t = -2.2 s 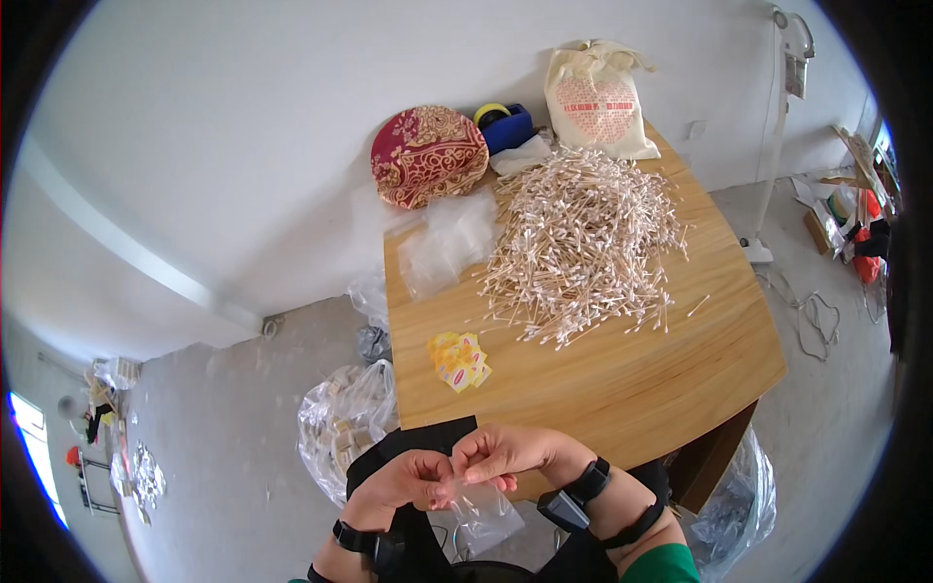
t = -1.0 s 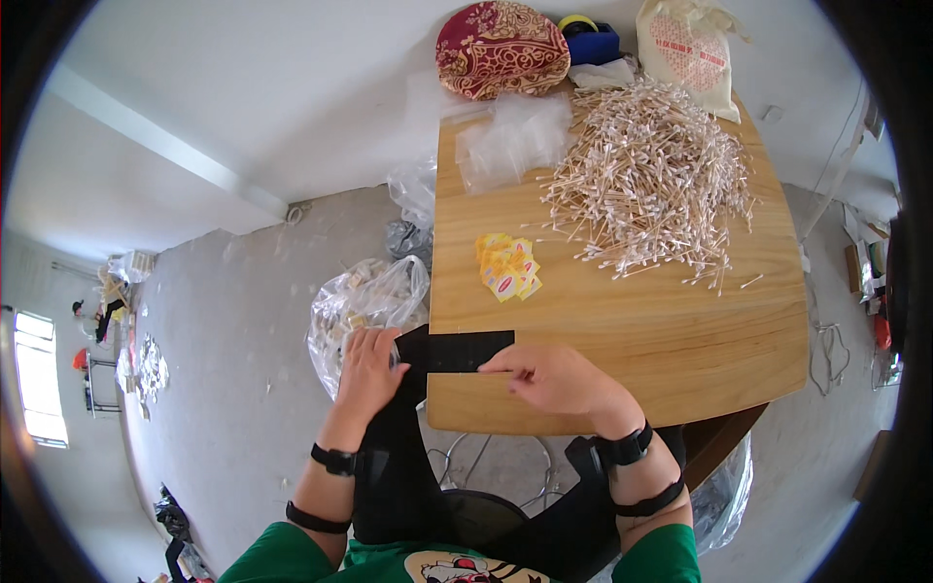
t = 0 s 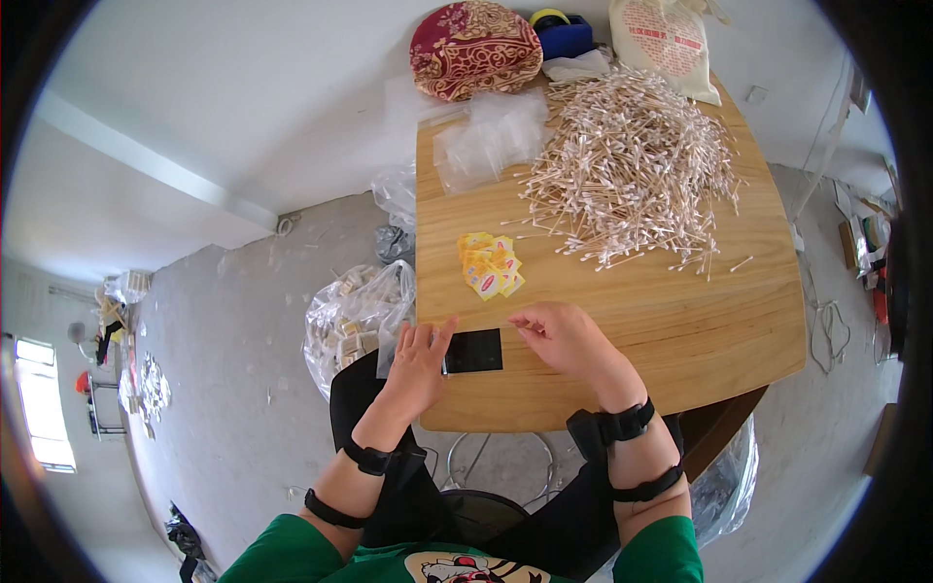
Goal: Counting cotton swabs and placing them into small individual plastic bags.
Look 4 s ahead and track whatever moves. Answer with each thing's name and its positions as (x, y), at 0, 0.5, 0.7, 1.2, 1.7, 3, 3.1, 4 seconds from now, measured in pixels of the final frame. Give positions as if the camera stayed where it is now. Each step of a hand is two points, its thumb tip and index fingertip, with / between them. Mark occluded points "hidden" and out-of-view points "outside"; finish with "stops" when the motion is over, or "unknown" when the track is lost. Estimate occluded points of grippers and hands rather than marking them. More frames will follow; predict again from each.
small clear plastic bag: (397, 353) (416, 356) stops
small bunch of cotton swabs: hidden hidden hidden (554, 311) (545, 347) (546, 336) stops
left hand: (433, 370)/(452, 316) (465, 370)/(455, 328) (482, 354)/(482, 325) (540, 326)/(536, 294) (541, 350)/(536, 344) (531, 326)/(527, 321) stops
right hand: (523, 328)/(514, 321) (628, 276)/(618, 263) (639, 279)/(630, 249) (594, 321)/(582, 292) (598, 309)/(595, 299) (586, 322)/(582, 315) (594, 319)/(590, 312) (575, 313)/(572, 302)

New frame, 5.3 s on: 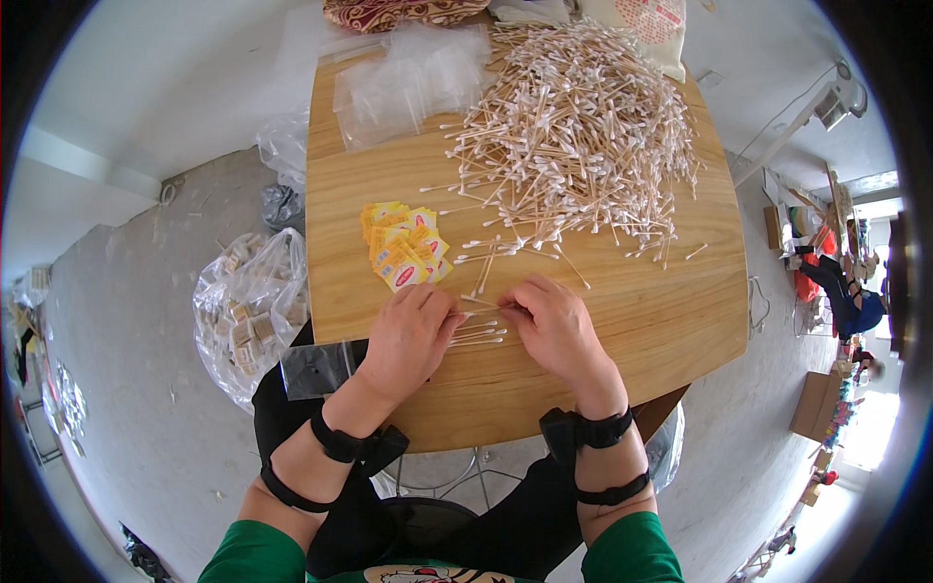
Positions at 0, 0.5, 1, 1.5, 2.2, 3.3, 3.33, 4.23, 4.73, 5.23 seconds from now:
left hand: (459, 321)/(448, 315) (455, 313)/(449, 307) (458, 311)/(464, 292) (468, 324)/(458, 319) (466, 320)/(468, 303) (461, 314)/(460, 301) (462, 315)/(460, 303) (453, 316)/(448, 312) stops
right hand: (506, 312)/(508, 306) (506, 316)/(506, 312) (523, 304)/(524, 297) (516, 307)/(520, 303) (544, 313)/(544, 306) (481, 306)/(482, 294) (491, 304)/(491, 292) (532, 292)/(536, 288) (509, 305)/(514, 300) (498, 319)/(502, 316)

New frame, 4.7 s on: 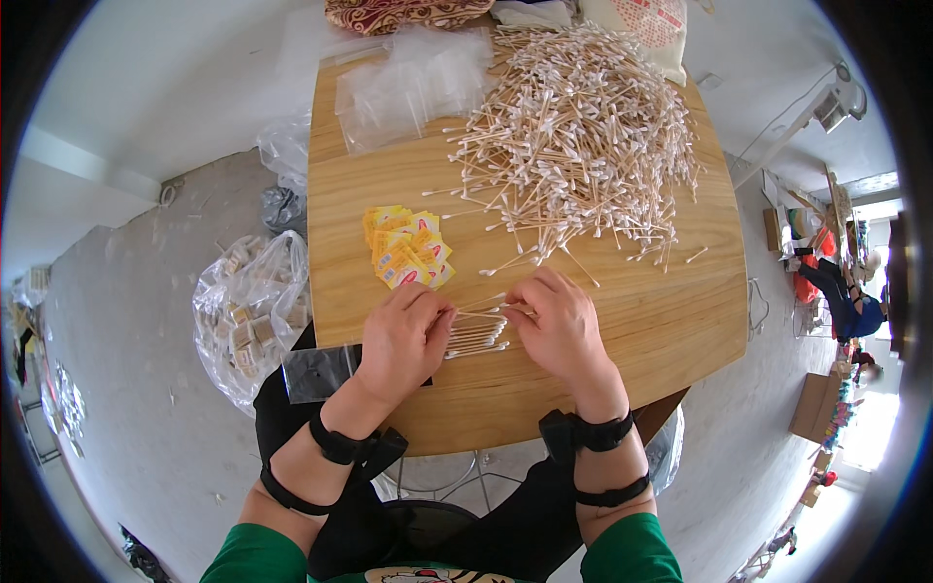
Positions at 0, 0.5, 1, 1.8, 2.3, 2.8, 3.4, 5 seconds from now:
left hand: (448, 316)/(445, 315) (447, 314)/(444, 312) (455, 320)/(458, 315) (460, 322)/(462, 317) (461, 324)/(464, 316) (462, 319)/(467, 306) (462, 319)/(460, 307) (449, 308)/(452, 297)
right hand: (511, 309)/(517, 304) (501, 323)/(504, 319) (512, 321)/(515, 318) (566, 308)/(571, 294) (511, 309)/(514, 304) (520, 302)/(521, 299) (512, 298)/(510, 291) (499, 304)/(501, 301)

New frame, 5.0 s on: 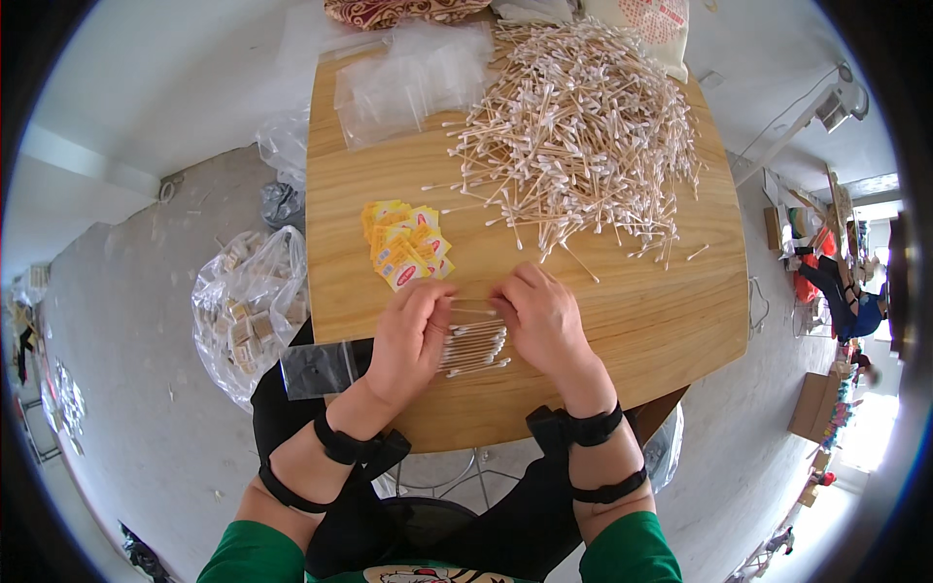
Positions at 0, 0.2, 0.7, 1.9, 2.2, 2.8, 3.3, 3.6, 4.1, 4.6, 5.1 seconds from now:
left hand: (447, 303)/(450, 292) (434, 300)/(448, 289) (403, 319)/(432, 282) (434, 325)/(461, 286) unknown
right hand: (497, 300)/(500, 297) (500, 300)/(498, 292) (530, 320)/(499, 283) (503, 353)/(493, 370) (503, 355)/(498, 370) (502, 347)/(501, 359) (511, 337)/(495, 346) (504, 332)/(496, 340) (506, 327)/(496, 334) (503, 320)/(494, 326) (489, 323)/(484, 316)

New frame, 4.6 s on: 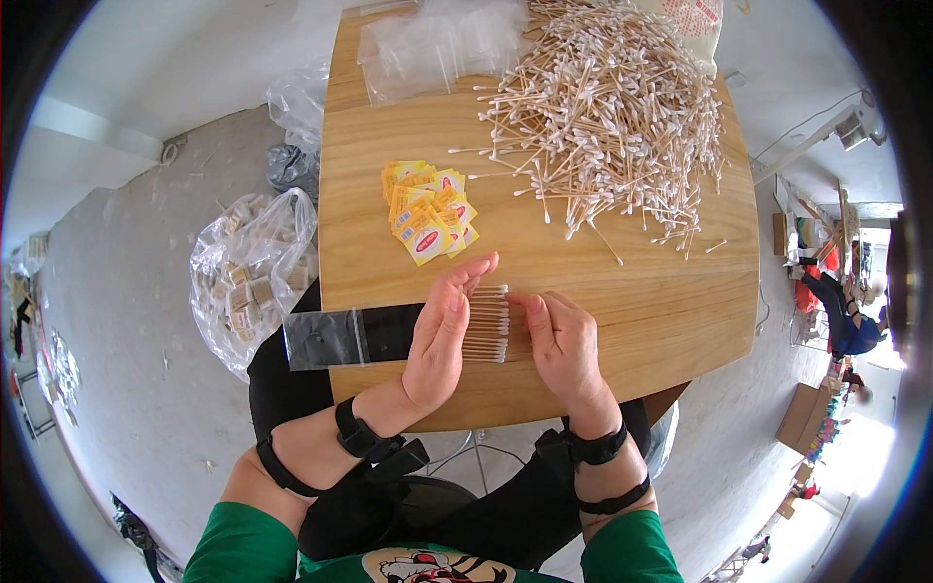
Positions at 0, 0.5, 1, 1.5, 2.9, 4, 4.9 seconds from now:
small bunch of cotton swabs: (478, 324) (479, 326) (478, 327) (464, 320) (393, 329) (357, 336) (341, 337)
right hand: (525, 296)/(514, 303) (509, 299)/(505, 290) (492, 340)/(518, 277) (466, 353)/(493, 282) (407, 357)/(405, 291) (385, 385)/(376, 315) (354, 385)/(361, 305)

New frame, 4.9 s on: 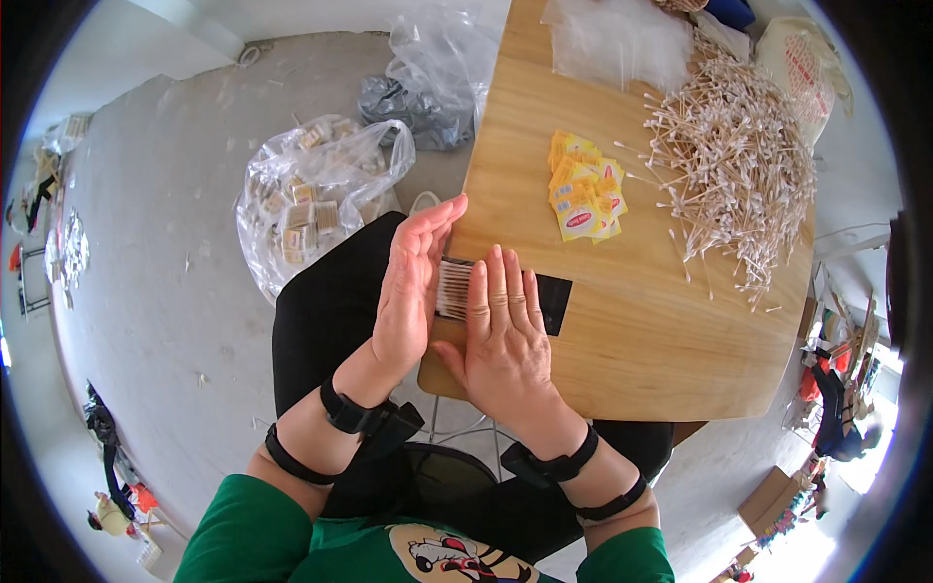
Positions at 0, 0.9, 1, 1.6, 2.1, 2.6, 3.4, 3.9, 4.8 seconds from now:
small clear plastic bag: hidden (409, 279) (409, 279) (440, 286) (439, 288) (448, 289) (449, 290) (450, 291) (431, 285)
single cotton swab: hidden hidden hidden hidden hidden (477, 265) (513, 273) (580, 268) (651, 293)
left hand: (402, 250)/(447, 200) (443, 284)/(477, 221) (442, 282)/(475, 219) (380, 258)/(433, 202) (380, 239)/(427, 194) (397, 251)/(445, 200) unknown
right hand: (437, 343)/(481, 261) (460, 372)/(485, 296) (458, 372)/(482, 298) (472, 342)/(503, 267) (501, 318)/(511, 272) (518, 278)/(517, 270) (589, 285)/(594, 279) (612, 277)/(615, 273) (690, 303)/(691, 292)

